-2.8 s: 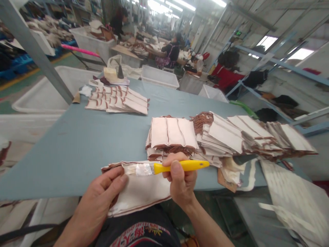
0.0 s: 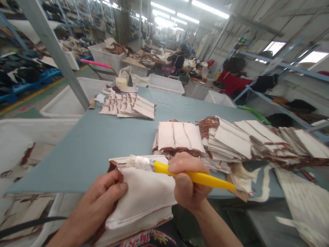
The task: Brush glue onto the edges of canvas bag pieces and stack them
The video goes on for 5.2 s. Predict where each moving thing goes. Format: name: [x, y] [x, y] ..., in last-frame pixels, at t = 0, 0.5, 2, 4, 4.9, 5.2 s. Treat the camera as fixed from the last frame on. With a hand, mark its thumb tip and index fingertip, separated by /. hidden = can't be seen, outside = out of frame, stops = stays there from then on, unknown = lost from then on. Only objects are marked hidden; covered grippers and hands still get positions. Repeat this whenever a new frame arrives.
yellow-handled glue brush: [180, 174] [166, 177] [207, 199] [195, 181] [186, 166] [179, 173]
brown-trimmed white canvas bag piece: [141, 196] [143, 197] [142, 181] [142, 177] [153, 186] [151, 186]
left hand: [131, 189]/[130, 186] [137, 182]/[139, 187] [144, 194]/[152, 197] [146, 177]/[142, 187] [147, 181]/[152, 180] [145, 182]/[150, 180]
right hand: [171, 175]/[162, 174] [165, 179]/[158, 182] [201, 197]/[189, 198] [201, 184]/[182, 182] [178, 163]/[167, 163] [167, 169]/[159, 176]

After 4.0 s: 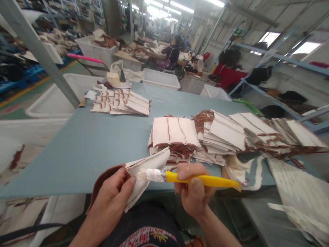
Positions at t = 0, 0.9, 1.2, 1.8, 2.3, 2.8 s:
yellow-handled glue brush: [186, 178] [175, 164] [166, 172] [194, 191] [199, 190] [188, 191]
brown-trimmed white canvas bag piece: [133, 177] [144, 186] [141, 185] [136, 162] [143, 166] [141, 164]
left hand: [136, 176]/[133, 186] [136, 181]/[143, 179] [135, 182]/[141, 179] [136, 182]/[139, 197] [135, 187]/[139, 202] [134, 187]/[139, 199]
right hand: [192, 181]/[172, 180] [166, 161]/[156, 162] [153, 169]/[145, 176] [181, 190]/[170, 191] [181, 193]/[172, 199] [178, 192]/[166, 198]

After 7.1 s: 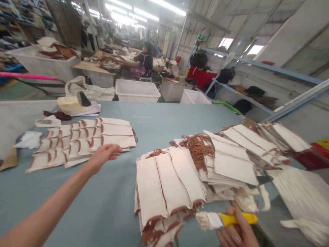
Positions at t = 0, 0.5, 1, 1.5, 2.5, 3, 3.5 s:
yellow-handled glue brush: [226, 220] outside outside outside outside outside hidden
brown-trimmed white canvas bag piece: [170, 182] [170, 182] [172, 181] [172, 181] outside outside hidden
left hand: [118, 143]/[118, 144] [193, 227]/[185, 218] [172, 200]/[174, 202] [168, 189]/[167, 185] outside/[204, 241] outside unknown
right hand: [231, 204]/[225, 214] outside outside outside outside outside unknown

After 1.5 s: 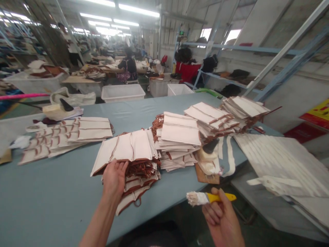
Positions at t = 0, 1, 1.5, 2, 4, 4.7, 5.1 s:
yellow-handled glue brush: [211, 198] [165, 193] [108, 196] outside outside hidden outside
brown-trimmed white canvas bag piece: [124, 152] [125, 198] outside outside outside outside outside
left hand: [115, 155]/[118, 154] [106, 181]/[113, 170] outside/[97, 239] outside outside outside outside
right hand: [217, 188]/[212, 193] [163, 201]/[155, 188] [104, 204]/[95, 197] outside/[46, 245] outside unknown

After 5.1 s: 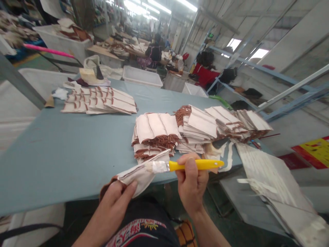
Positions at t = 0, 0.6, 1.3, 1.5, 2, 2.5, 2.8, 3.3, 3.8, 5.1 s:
yellow-handled glue brush: [184, 165] [172, 167] [162, 152] [151, 156] [146, 143] [165, 133] [156, 125] [156, 166] [165, 167] [154, 153]
brown-trimmed white canvas bag piece: [136, 176] [147, 191] [148, 183] [147, 185] [142, 173] [143, 165] [142, 161] [127, 179] [128, 172] [139, 189]
left hand: [134, 183]/[136, 184] [139, 190]/[138, 189] [137, 183]/[141, 177] [140, 182]/[144, 177] [134, 176]/[129, 184] [127, 172]/[132, 172] [134, 178]/[137, 186] [126, 176]/[127, 187] [126, 174]/[123, 187] [133, 172]/[136, 170]
right hand: [188, 160]/[177, 170] [161, 163]/[153, 170] [155, 150]/[148, 158] [145, 157]/[141, 167] [141, 143]/[135, 148] [161, 129]/[155, 133] [155, 120]/[150, 125] [148, 167]/[142, 171] [149, 171]/[141, 175] [152, 152]/[144, 155]

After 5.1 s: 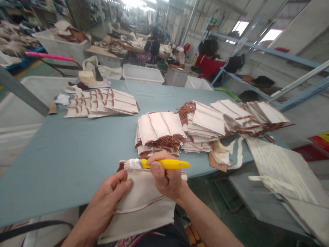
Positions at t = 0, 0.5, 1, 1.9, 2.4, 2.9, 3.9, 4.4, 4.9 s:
yellow-handled glue brush: [157, 164] [160, 175] [154, 169] [147, 145] [153, 211] [156, 207] [154, 202] [163, 199] [139, 157]
brown-trimmed white canvas bag piece: [143, 200] [142, 194] [138, 193] [132, 184] [124, 191] [121, 183] [124, 171] [122, 172] [150, 190]
left hand: [136, 183]/[139, 178] [136, 180]/[140, 176] [133, 182]/[135, 175] [125, 200]/[130, 205] [127, 195]/[130, 205] [127, 192]/[131, 197] [124, 184]/[130, 190] [128, 183]/[131, 191] [138, 176]/[137, 188]
right hand: [154, 163]/[146, 166] [150, 176]/[146, 178] [148, 174]/[143, 175] [146, 145]/[141, 145] [138, 213]/[136, 215] [140, 210]/[139, 210] [147, 199]/[141, 199] [159, 192]/[153, 193] [122, 166]/[134, 165]

